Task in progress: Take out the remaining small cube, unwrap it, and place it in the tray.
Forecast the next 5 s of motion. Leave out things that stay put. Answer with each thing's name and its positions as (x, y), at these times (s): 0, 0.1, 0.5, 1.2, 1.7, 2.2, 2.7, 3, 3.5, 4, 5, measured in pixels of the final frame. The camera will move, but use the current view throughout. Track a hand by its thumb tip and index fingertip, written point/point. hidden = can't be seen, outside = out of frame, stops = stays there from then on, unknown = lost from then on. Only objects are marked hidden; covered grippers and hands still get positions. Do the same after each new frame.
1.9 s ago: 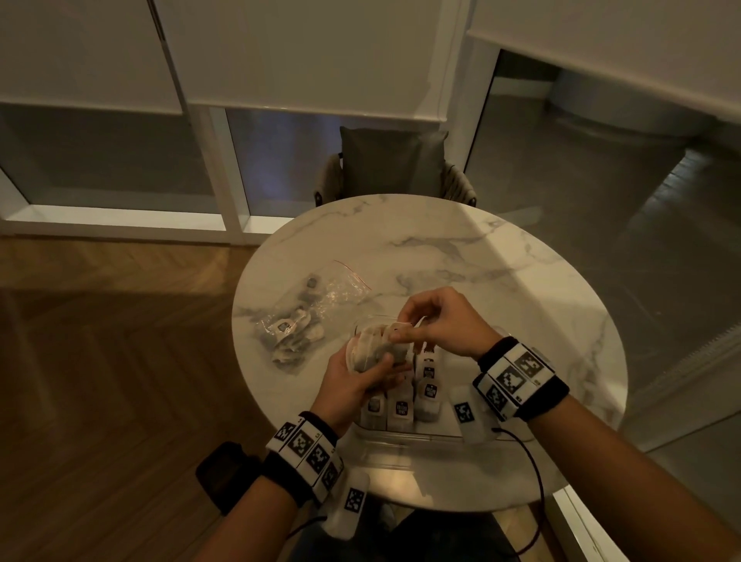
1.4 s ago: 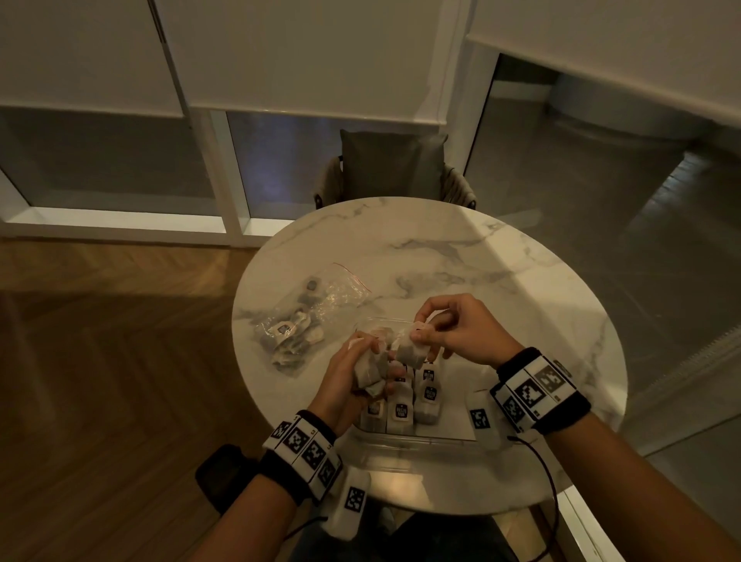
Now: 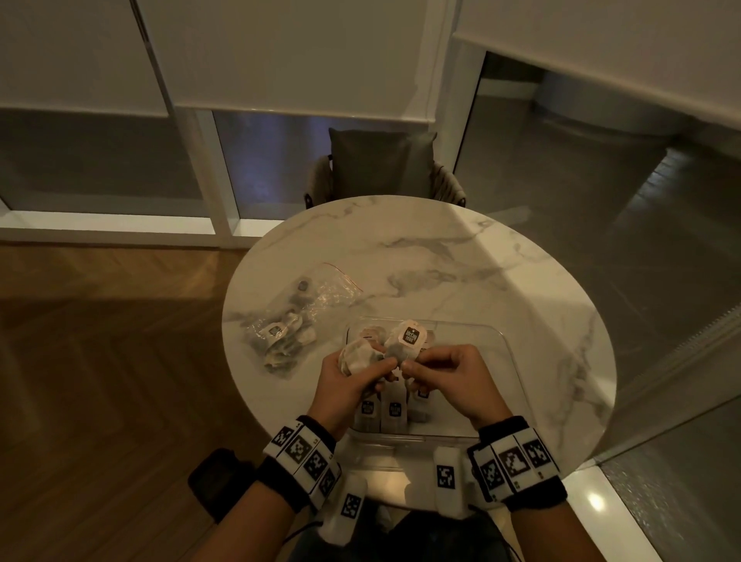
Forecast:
small white cube packet with dark label: (406, 340) (405, 340) (405, 343) (427, 394) (421, 407) stops
small white cube packet with dark label: hidden hidden hidden hidden hidden hidden (405, 366) (406, 381) (426, 370) (416, 366) (418, 360)
left hand: (393, 360)/(388, 353) (393, 358)/(390, 354) (392, 358)/(393, 357) (378, 347)/(387, 340) (375, 352)/(385, 341) (382, 362)/(394, 346) (399, 359)/(399, 352) (398, 370)/(398, 366) (398, 372)/(398, 364) (392, 367)/(386, 362) (398, 367)/(384, 342)
right hand: (405, 364)/(404, 365) (404, 366)/(405, 367) (404, 363)/(402, 367) (437, 382)/(443, 380) (419, 398)/(422, 386) (409, 356)/(410, 361) (414, 354)/(412, 350) (404, 371)/(413, 371) (409, 373)/(416, 362) (406, 374)/(416, 353) (422, 353)/(423, 351)

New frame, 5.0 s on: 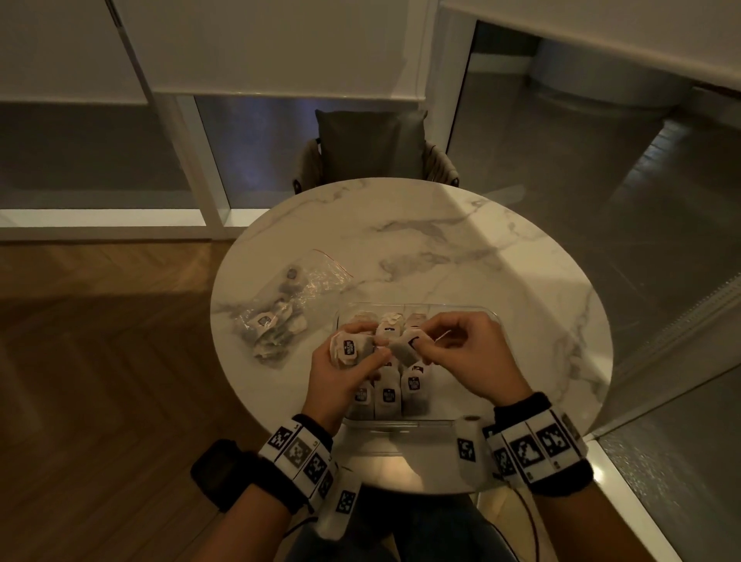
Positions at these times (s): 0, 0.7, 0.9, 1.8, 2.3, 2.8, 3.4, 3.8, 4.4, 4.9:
small white cube packet with dark label: (408, 345) (418, 403) stops
small white cube packet with dark label: (350, 348) (353, 344) (358, 344) (396, 335) (400, 344) (402, 348) (403, 353) (414, 331) (440, 331) (438, 329)
left hand: (389, 352)/(375, 328) (359, 348)/(355, 313) (358, 354)/(356, 314) (379, 343)/(386, 331) (392, 361)/(388, 351) (383, 355)/(383, 354) (385, 354)/(385, 352) (378, 336)/(382, 347) (363, 358)/(365, 324) (361, 362)/(357, 323)
right hand: (413, 338)/(414, 336) (422, 399)/(414, 395) (427, 386)/(406, 370) (399, 329)/(400, 315) (404, 340)/(405, 336) (407, 346)/(409, 342) (410, 348)/(411, 345) (422, 326)/(421, 323) (442, 328)/(446, 322) (439, 321)/(435, 310)

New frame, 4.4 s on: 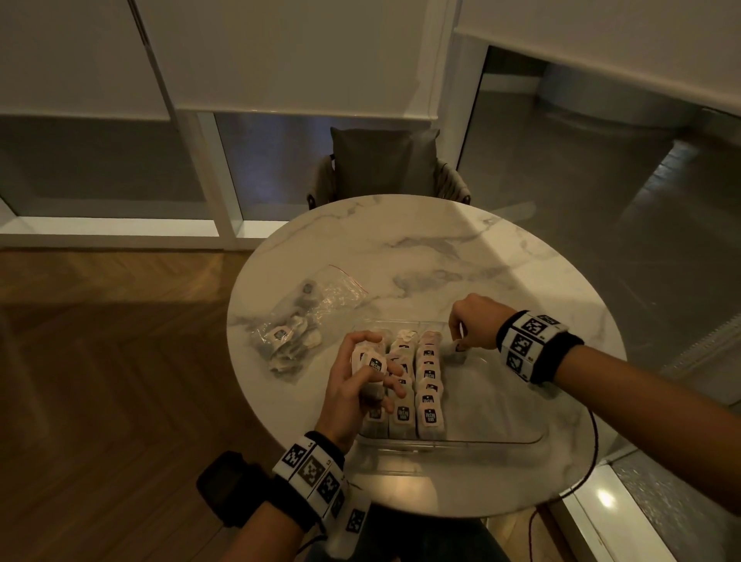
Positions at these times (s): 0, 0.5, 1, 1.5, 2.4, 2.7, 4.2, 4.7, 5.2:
small white cube packet with dark label: (373, 364) (373, 364) (378, 362) (409, 359) (410, 367) (418, 368) (419, 370) (433, 349) (453, 347)
small white cube packet with dark label: hidden hidden hidden (377, 360) (379, 387) (383, 386) hidden hidden (368, 354)
left hand: (380, 376)/(382, 341) (378, 379)/(374, 341) (387, 373)/(373, 343) (390, 355)/(389, 332) (388, 361)/(398, 375) (397, 364)/(407, 362) (392, 367)/(402, 358) (397, 372)/(402, 362) (382, 365)/(348, 316)
right hand: (457, 346)/(460, 341) (454, 339)/(449, 328) (375, 373)/(386, 367) (412, 357)/(415, 346) (417, 360)/(414, 352) (426, 357)/(420, 350) (425, 362)/(423, 344) (446, 351)/(449, 345) (454, 350)/(458, 345)

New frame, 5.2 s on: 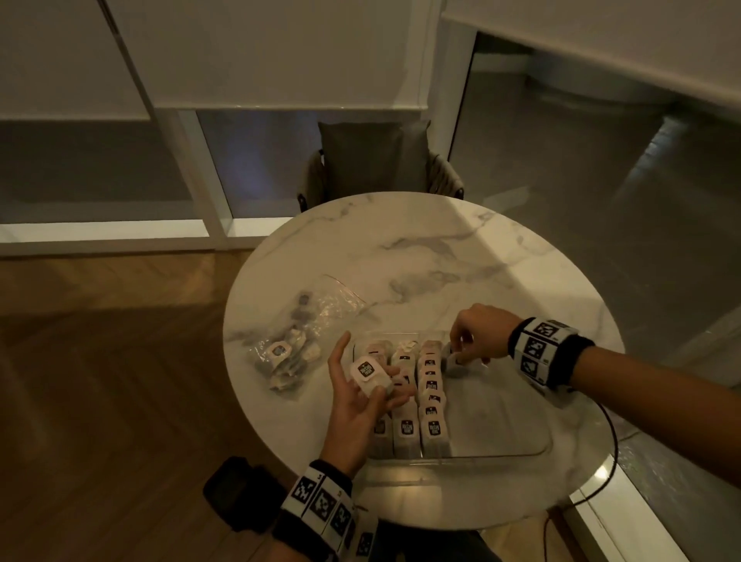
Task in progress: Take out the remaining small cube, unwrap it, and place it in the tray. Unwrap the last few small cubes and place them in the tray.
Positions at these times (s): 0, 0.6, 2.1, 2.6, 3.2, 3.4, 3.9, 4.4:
small white cube packet with dark label: (369, 374) (402, 374) (418, 390) (421, 396) (458, 376) (455, 373) stops
clear plastic zip bag of packets: (302, 334) (302, 334) (302, 334) (302, 334) (302, 334) (302, 334) (311, 318) (309, 322)
left hand: (384, 383)/(347, 335) (401, 394)/(403, 383) (409, 400)/(406, 393) (398, 395)/(407, 409) (400, 389)/(415, 399) (401, 390)/(414, 402) (317, 367)/(267, 323) (297, 363)/(277, 351)
right hand: (455, 359)/(459, 354) (440, 342)/(446, 335) (422, 390)/(426, 379) (429, 389)/(428, 389) (464, 369)/(466, 365) (461, 364)/(463, 358) (405, 329)/(406, 314) (332, 317)/(346, 275)

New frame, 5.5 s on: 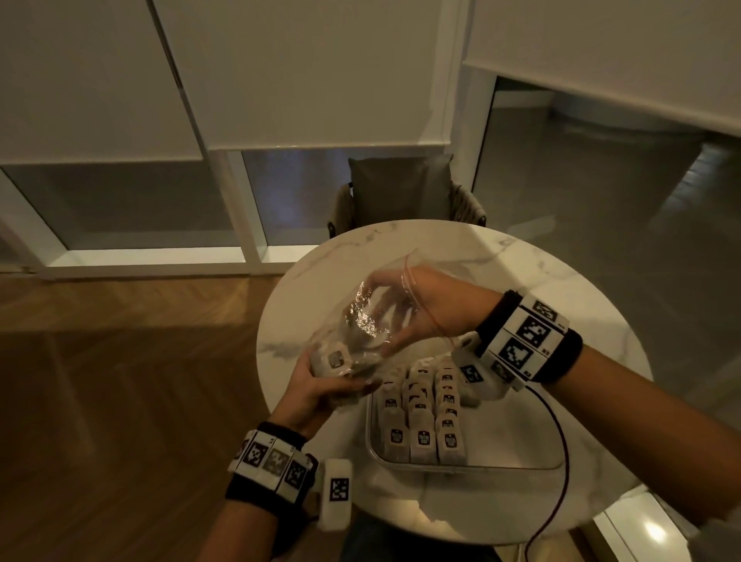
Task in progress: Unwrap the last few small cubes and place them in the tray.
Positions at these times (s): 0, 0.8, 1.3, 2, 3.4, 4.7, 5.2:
clear plastic zip bag of packets: (365, 327) (397, 356) (402, 371) (356, 325) (344, 346) stops
small white cube packet with dark label: hidden hidden hidden hidden (418, 368) (446, 344) (452, 355)
bunch of small white cube packets: hidden hidden hidden (485, 285) (433, 387) (422, 382) (426, 384)
left hand: (367, 386)/(355, 333) (388, 349)/(375, 327) (374, 323)/(403, 359) (330, 339)/(347, 343) (415, 350)/(448, 358) (440, 366)/(444, 367) (441, 363)/(444, 370)
right hand: (384, 352)/(360, 304) (392, 361)/(368, 335) (395, 379)/(383, 354) (466, 283)/(468, 266) (429, 355)/(423, 340) (452, 340)/(454, 339) (454, 351)/(458, 351)

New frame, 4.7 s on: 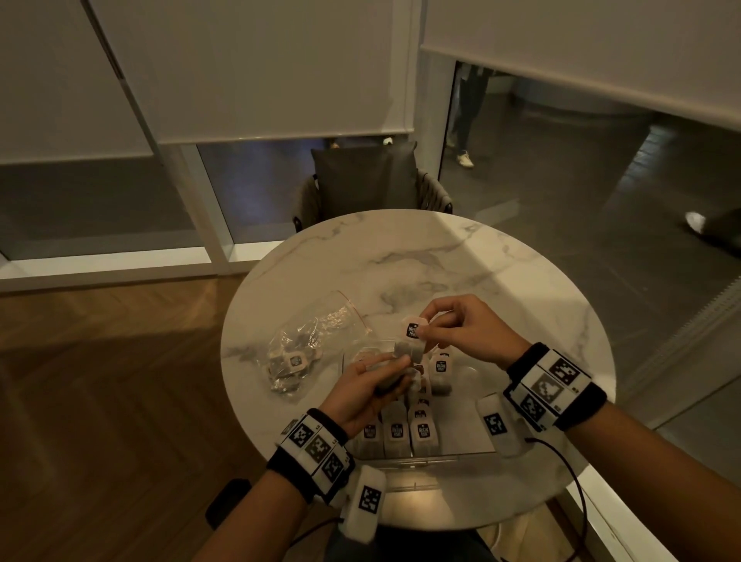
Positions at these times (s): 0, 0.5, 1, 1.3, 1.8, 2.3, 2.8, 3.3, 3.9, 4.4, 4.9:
small white cube packet with dark label: (412, 336) (418, 347) (418, 348) (421, 354) (452, 382) (442, 381) (438, 394) (438, 394) (438, 394) hidden hidden
small white cube packet with dark label: hidden hidden hidden hidden (389, 387) (389, 385) (388, 381) (394, 385) (404, 365) (408, 385) (413, 377)
bunch of small white cube packets: (390, 377) (393, 379) (396, 383) (397, 391) (382, 398) (376, 397) (378, 396) (374, 395) stops
left hand: (407, 359)/(411, 360) (408, 355)/(411, 363) (417, 362)/(427, 373) (407, 363)/(419, 376) (393, 399)/(404, 379) (384, 382)/(400, 374) (391, 391)/(398, 366) (359, 353)/(397, 364) (396, 390)/(401, 381) (396, 394)/(403, 385) (395, 386)/(401, 376)
right hand: (418, 332)/(420, 331) (420, 343)/(425, 342) (420, 347)/(424, 345) (425, 355)/(422, 345) (450, 382)/(450, 370) (441, 369)/(439, 357) (402, 378)/(406, 370) (405, 372)/(404, 366) (411, 363)/(410, 352) (408, 385)/(411, 382) (406, 372)/(413, 372)

